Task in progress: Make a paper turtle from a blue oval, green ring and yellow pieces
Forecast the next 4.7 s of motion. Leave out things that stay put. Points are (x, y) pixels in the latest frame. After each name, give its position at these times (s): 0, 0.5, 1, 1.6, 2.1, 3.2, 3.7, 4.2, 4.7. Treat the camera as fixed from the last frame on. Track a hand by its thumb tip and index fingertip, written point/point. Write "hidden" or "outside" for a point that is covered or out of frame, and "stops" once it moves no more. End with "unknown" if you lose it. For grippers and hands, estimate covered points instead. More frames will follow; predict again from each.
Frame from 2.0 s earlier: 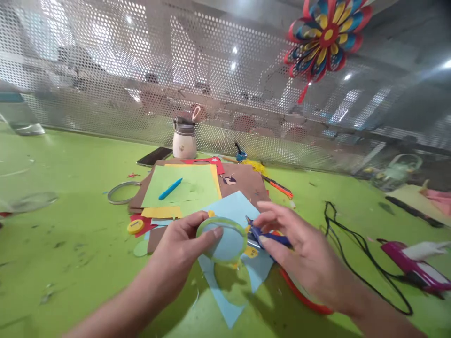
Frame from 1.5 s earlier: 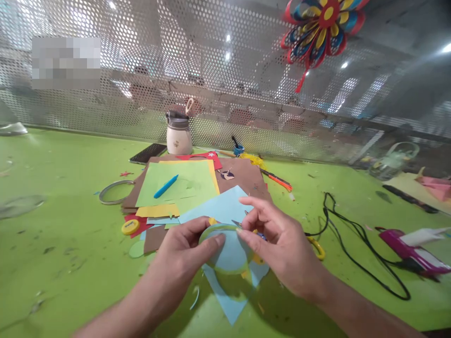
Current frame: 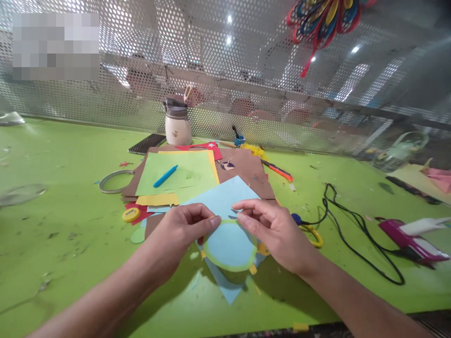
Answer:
blue and green paper turtle: (230, 245) (235, 251) (233, 247) (233, 241) (232, 238) (226, 219) (199, 191) (204, 201) (209, 215)
left hand: (228, 219)/(217, 232) (217, 202)/(220, 233) (233, 228)/(224, 233) (229, 222)/(219, 227) (227, 218)/(217, 225) (215, 207)/(208, 212) (197, 197)/(183, 182) (211, 209)/(205, 200) (205, 196)/(201, 210)
right hand: (239, 219)/(232, 213) (235, 224)/(228, 213) (251, 202)/(244, 197) (235, 219)/(228, 204) (242, 207)/(234, 198) (253, 177)/(246, 172) (260, 192)/(252, 188) (224, 187)/(224, 190) (211, 197)/(218, 198)

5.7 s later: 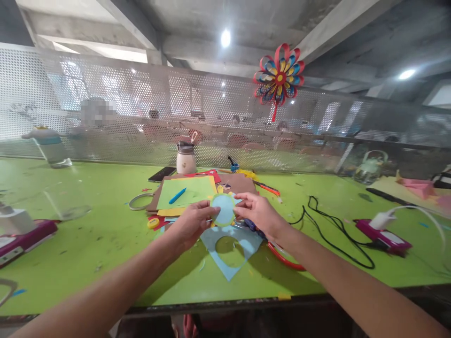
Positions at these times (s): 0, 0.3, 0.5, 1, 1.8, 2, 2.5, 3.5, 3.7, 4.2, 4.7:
blue and green paper turtle: (223, 209) (219, 207) (218, 203) (224, 200) (234, 194) (236, 196) (234, 201) (233, 208) (231, 212) (229, 215) (227, 205)
left hand: (225, 210)/(222, 209) (218, 200)/(220, 199) (217, 198)/(219, 197) unknown
right hand: (232, 210)/(233, 200) (270, 202)/(272, 212) (278, 218)/(281, 230) (276, 225)/(272, 229) (237, 199)/(238, 209) (238, 201)/(241, 212) (236, 203)/(240, 217) (238, 203)/(242, 218) (236, 207)/(240, 223) (235, 210)/(242, 229) (244, 201)/(243, 216)

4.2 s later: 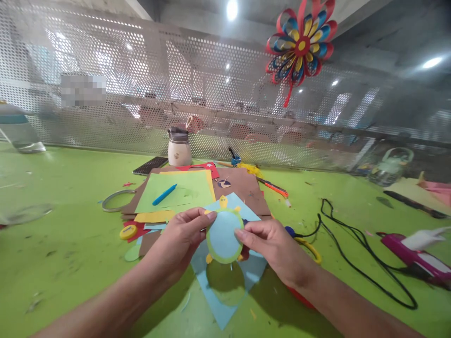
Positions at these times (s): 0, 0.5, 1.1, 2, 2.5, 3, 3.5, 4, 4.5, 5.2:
blue and green paper turtle: (225, 235) (224, 217) (210, 204) (205, 205) (210, 212) (207, 210) (195, 196) (203, 207) (172, 176) (184, 185)
blue hot glue gun: (264, 241) (264, 241) (264, 241) (271, 198) (267, 201) (264, 204) stops
scissors with red and yellow handles: (297, 255) (297, 255) (297, 255) (297, 255) (297, 255) (297, 255) (277, 252) (281, 250) (290, 237) (288, 238)
left hand: (221, 213)/(214, 225) (219, 216)/(211, 219) (206, 204)/(198, 205) (203, 203)/(196, 205) (209, 208)/(202, 212) (207, 207)/(198, 211) (193, 197)/(185, 200) (195, 198)/(198, 196) (168, 180)/(163, 183) (179, 187)/(173, 189)
right hand: (235, 228)/(244, 256) (248, 214)/(244, 233) (306, 260)/(280, 233) (277, 200)/(273, 191) unknown

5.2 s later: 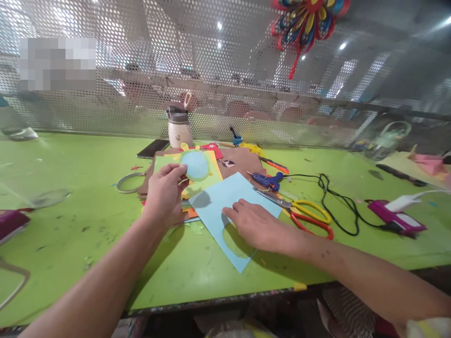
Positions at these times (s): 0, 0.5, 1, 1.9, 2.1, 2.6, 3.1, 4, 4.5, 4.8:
blue and green paper turtle: (195, 165) (184, 162) (167, 155) (123, 136) (142, 144) (211, 179) (235, 197) (227, 182) (244, 234) (222, 231)
light blue paper sheet with oval hole: (233, 212) (232, 210) (228, 208) (182, 183) (180, 186) stops
left hand: (191, 167)/(185, 169) (177, 163)/(175, 165) unknown
right hand: (246, 223)/(228, 217) (236, 217)/(228, 220) (235, 220)/(233, 228) (185, 189)/(181, 192) (181, 196)/(175, 197) (244, 183)/(244, 193) (242, 193)/(249, 206) (277, 170)/(275, 168) (271, 177)/(268, 176) (261, 194)/(256, 194)

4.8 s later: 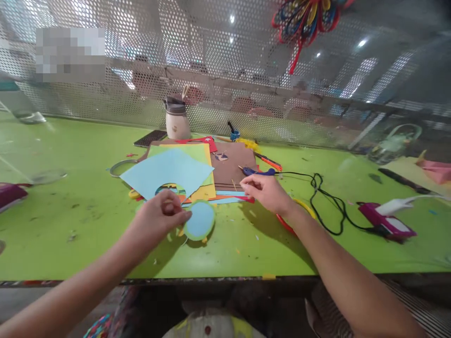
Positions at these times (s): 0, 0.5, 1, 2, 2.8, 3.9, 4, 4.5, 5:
blue and green paper turtle: (199, 220) (207, 224) (222, 231) stops
small round yellow cap: (133, 193) (133, 193) (133, 193) (133, 193) (133, 193) (134, 198) (134, 198) (223, 228) (223, 227)
left hand: (197, 213)/(181, 211) (201, 217)/(187, 213) (213, 225)/(206, 223) (215, 248)/(222, 210) (210, 220)/(211, 193) unknown
right hand: (242, 187)/(239, 188) (254, 211)/(244, 212) (238, 220)/(234, 219) (236, 235)/(228, 216) (239, 225)/(236, 201) (243, 208)/(242, 213) (244, 208)/(243, 213) (246, 209)/(244, 216) (242, 216)/(238, 221)

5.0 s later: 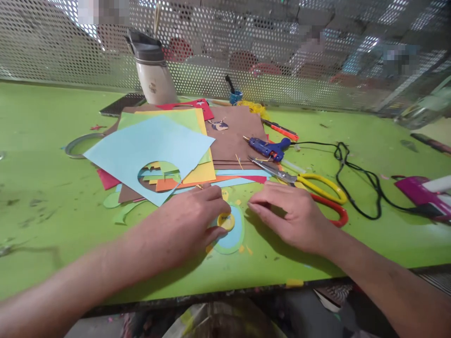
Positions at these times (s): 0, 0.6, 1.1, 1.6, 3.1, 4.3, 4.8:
left hand: (227, 226)/(228, 222) (227, 227)/(229, 221) (212, 213)/(227, 211) (213, 224)/(213, 235) (210, 247)/(228, 238) unknown
right hand: (253, 208)/(248, 214) (247, 229)/(231, 229) (250, 228)/(233, 230) (250, 226)/(231, 228) (246, 217)/(235, 217) (311, 142)/(305, 143) (297, 148)/(294, 158)

